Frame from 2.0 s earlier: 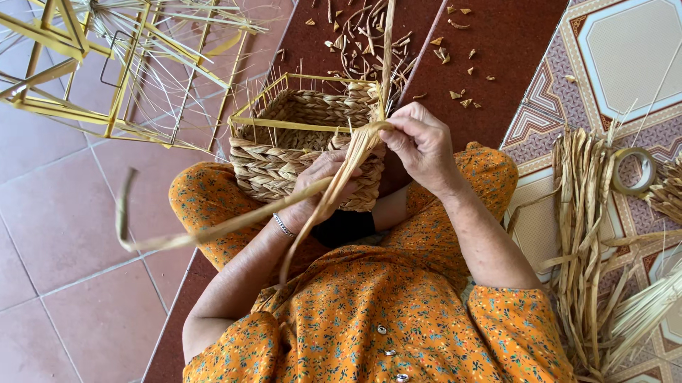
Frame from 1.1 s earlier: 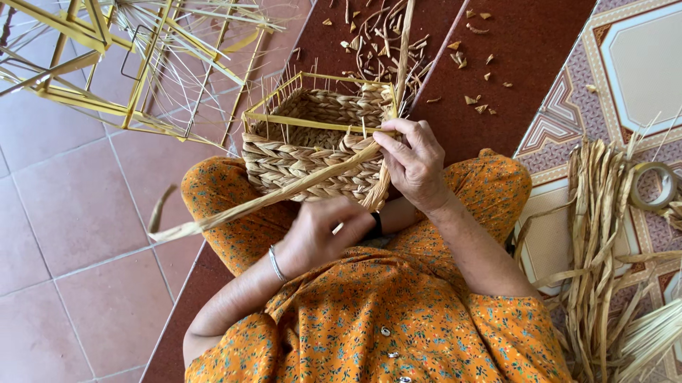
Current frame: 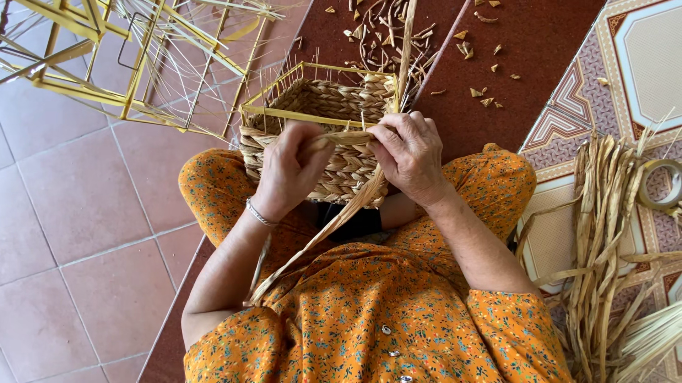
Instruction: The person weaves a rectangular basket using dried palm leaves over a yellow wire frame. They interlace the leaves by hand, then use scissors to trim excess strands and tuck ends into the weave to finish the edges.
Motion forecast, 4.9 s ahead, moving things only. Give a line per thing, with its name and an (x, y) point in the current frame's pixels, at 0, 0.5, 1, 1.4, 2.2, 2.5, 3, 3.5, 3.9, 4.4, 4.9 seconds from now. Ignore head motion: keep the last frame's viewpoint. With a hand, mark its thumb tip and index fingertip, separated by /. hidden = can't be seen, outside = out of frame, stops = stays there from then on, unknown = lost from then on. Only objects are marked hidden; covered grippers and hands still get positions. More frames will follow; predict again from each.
dried leaf strand with dark tip: (309, 149) (292, 207) (278, 215) (271, 205) (220, 195) (225, 191) (211, 202) (206, 202) (218, 201) (198, 218) (198, 218)
dried leaf strand with orange tip: (336, 223) (335, 221) (365, 195) (334, 219) (328, 228) (328, 206) (348, 203) (237, 141) (244, 145) (278, 71) (255, 133)
left hand: (329, 148)/(318, 137) (355, 165)/(349, 159) (371, 162)/(368, 135) (371, 154)/(366, 146) (336, 177)/(337, 165) (355, 155)/(349, 122) (370, 165)/(372, 150) (323, 144)/(311, 107) (366, 150)/(357, 139) (377, 132)/(370, 131) (339, 144)/(345, 122)
right hand: (365, 144)/(369, 129) (369, 136)/(371, 128) (368, 135)/(373, 128) (375, 138)/(374, 130) (387, 166)/(379, 155) (393, 133)/(389, 130) (393, 123)/(391, 117) (361, 144)/(380, 131) (384, 135)/(388, 126) (401, 122)/(405, 121) (374, 135)/(373, 132)

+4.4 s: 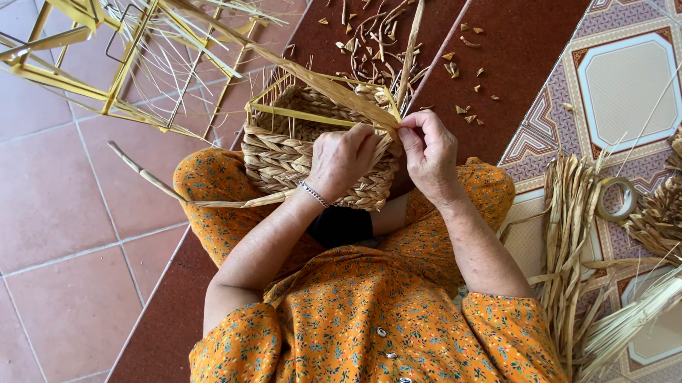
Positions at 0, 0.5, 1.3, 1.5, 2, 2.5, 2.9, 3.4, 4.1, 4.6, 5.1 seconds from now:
woven basket on yellow wire frame: (322, 138) (320, 139) (327, 135) (323, 136) (327, 134) (325, 132) (325, 127) (324, 134) (326, 136) (332, 127) (323, 131)
dried leaf strand with dark tip: (234, 204) (234, 204) (234, 204) (218, 212) (197, 146) (347, 214) (358, 237) (322, 234) (364, 155) (370, 142) (349, 93)
dried leaf strand with orange tip: (293, 69) (265, 130) (288, 143) (285, 148) (281, 153) (274, 158) stops
left hand: (377, 136)/(371, 135) (342, 146)/(351, 124) (298, 151)/(292, 132) (317, 203)/(311, 172) (146, 159)/(133, 157) (343, 174)/(346, 152) (356, 190)/(372, 163) (358, 129)/(371, 126) (342, 112)/(329, 106) (347, 97)/(339, 90) (327, 84)/(349, 83)
right hand: (403, 127)/(406, 126) (376, 138)/(376, 136) (382, 121)/(402, 113) (376, 117)/(390, 118) (373, 151)/(372, 132) (363, 158)/(391, 158) (372, 155)/(369, 134) (374, 147)/(369, 128) (384, 160)/(392, 162) (371, 168)/(400, 170) (373, 140)/(384, 148)

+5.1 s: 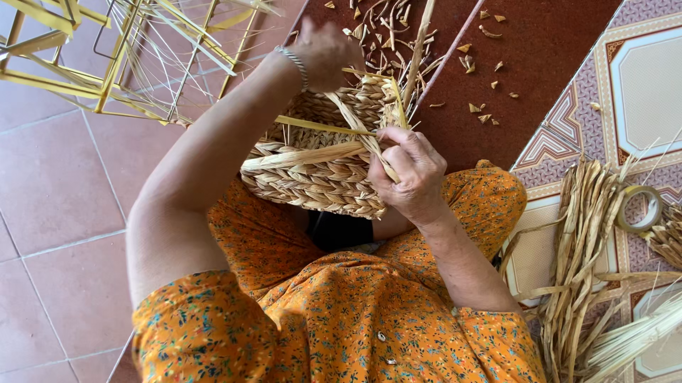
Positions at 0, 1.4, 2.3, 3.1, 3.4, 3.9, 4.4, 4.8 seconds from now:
woven basket on yellow wire frame: (323, 140) (327, 141) (340, 144) (334, 140) (333, 139) (341, 142) (340, 136) (348, 137)
dried leaf strand with dark tip: (350, 117) (256, 82) (305, 114) (450, 259) (432, 223) (436, 219) (416, 204) (449, 191)
dried leaf strand with orange tip: (282, 160) (282, 160) (282, 160) (271, 170) (252, 154) (251, 157) (256, 149) (306, 184)
left hand: (330, 82)/(354, 80) (341, 125)/(331, 122) (346, 167)/(330, 148) (361, 180)/(354, 163) (358, 146)/(333, 142) (350, 143)/(333, 132) (350, 121)/(352, 114) (358, 145)/(366, 135)
right hand: (376, 151)/(388, 161) (389, 146)/(404, 126) (403, 173)/(408, 166) (400, 151)/(407, 144) (396, 148)/(418, 159) (409, 161)/(427, 175) (382, 203)/(409, 204) (417, 173)/(434, 180)

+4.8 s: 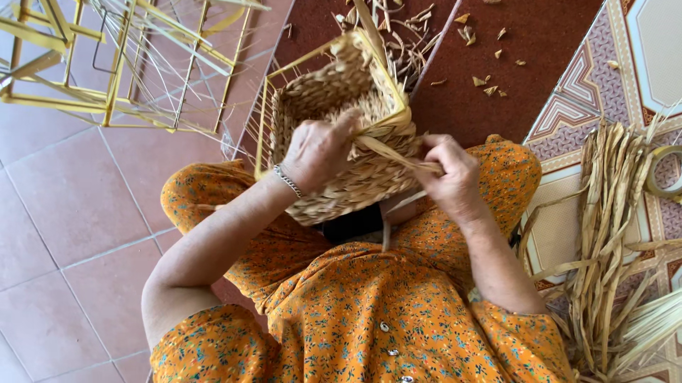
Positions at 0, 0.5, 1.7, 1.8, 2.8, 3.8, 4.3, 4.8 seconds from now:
dried leaf strand with dark tip: (426, 168) (422, 174) (388, 203) stops
dried leaf strand with orange tip: (295, 176) (359, 213) (337, 66) (326, 65) (369, 141) (381, 141) (380, 142) (386, 158)
left hand: (348, 133)/(355, 122) (357, 151)/(338, 109) (342, 58)/(311, 5) (294, 31)/(275, 2) (366, 138)/(370, 135) (370, 142)/(376, 144) (375, 140)/(378, 141) (367, 156)/(350, 125)
right hand: (409, 155)/(427, 161) (420, 171)/(424, 172) (389, 145)/(416, 107) (384, 144)/(412, 105) (385, 145)/(409, 110) (381, 146)/(396, 141) (380, 149)/(386, 143) (396, 171)/(398, 174)

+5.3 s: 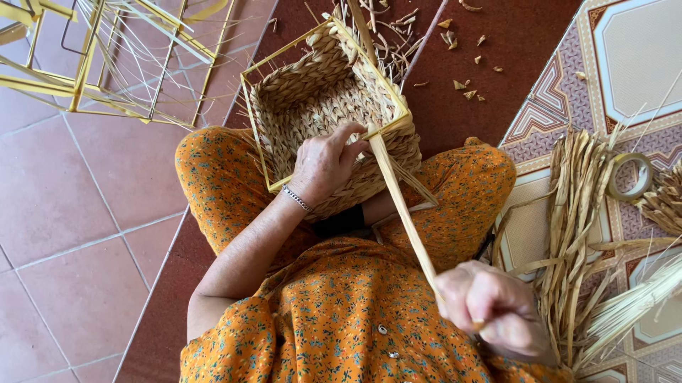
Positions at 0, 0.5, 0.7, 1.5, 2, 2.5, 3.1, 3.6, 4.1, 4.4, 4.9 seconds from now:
woven basket on yellow wire frame: (327, 117) (333, 118) (339, 119) (349, 126) (348, 124) (339, 123) stops
dried leaf strand with orange tip: (410, 229) (492, 241) (504, 234) (422, 177) (413, 174) (404, 175) (410, 174) (409, 168) (394, 143) (368, 112) (374, 114)
left hand: (364, 142)/(357, 128) (363, 143)/(365, 132) (372, 133)/(375, 127) (387, 141)/(384, 136) (392, 139)/(396, 138) (379, 138)/(383, 135) (384, 132)/(396, 125) (381, 132)/(384, 129) (325, 101)/(316, 99) (304, 90)/(295, 82) (386, 126)/(386, 121)
right hand: (489, 331)/(488, 320) (640, 359)/(629, 343) (620, 335)/(631, 329) (417, 144)/(422, 141) (402, 143)/(406, 134) (388, 152)/(399, 136) (402, 137)/(416, 138) (401, 135)/(412, 135) (421, 159)/(408, 131) (403, 143)/(417, 130) (403, 156)/(421, 114)

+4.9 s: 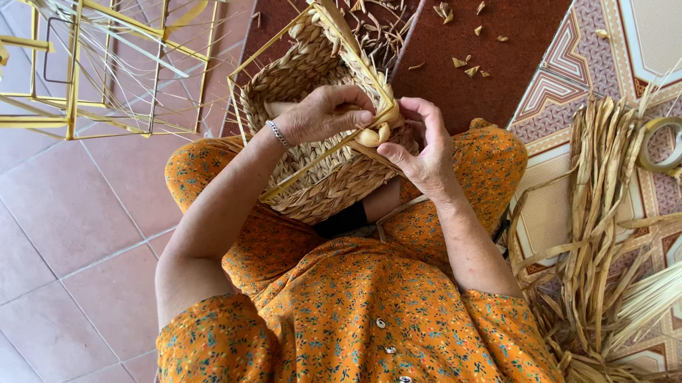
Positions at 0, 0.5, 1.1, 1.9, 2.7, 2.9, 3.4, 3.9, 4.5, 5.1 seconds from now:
woven basket on yellow wire frame: (320, 117) (319, 118) (322, 115) (320, 115) (316, 112) (320, 111) (320, 109) (306, 118) stops
dried leaf strand with dark tip: (413, 198) hidden hidden (407, 169) (246, 60) (256, 57) (260, 101) (252, 32) (251, 42) (259, 118)
dried leaf strand with orange tip: (346, 112) (354, 95) (353, 69) (332, 52) stops
left hand: (368, 120)/(369, 114) (374, 86)/(361, 85) (359, 99)/(352, 110) (328, 112)/(329, 99) (333, 104)/(333, 116) (343, 120)/(316, 117) (329, 119)/(318, 125) (336, 98)/(343, 83) (337, 81)/(333, 77) (331, 104)/(341, 84)
right hand: (383, 152)/(402, 105) (373, 144)/(396, 114) (379, 149)/(401, 112) (399, 169)/(408, 154) (365, 136)/(410, 80) (370, 132)/(411, 73) (379, 126)/(406, 101) (344, 99)/(343, 84) (353, 102)/(357, 108) (364, 78)/(363, 88)

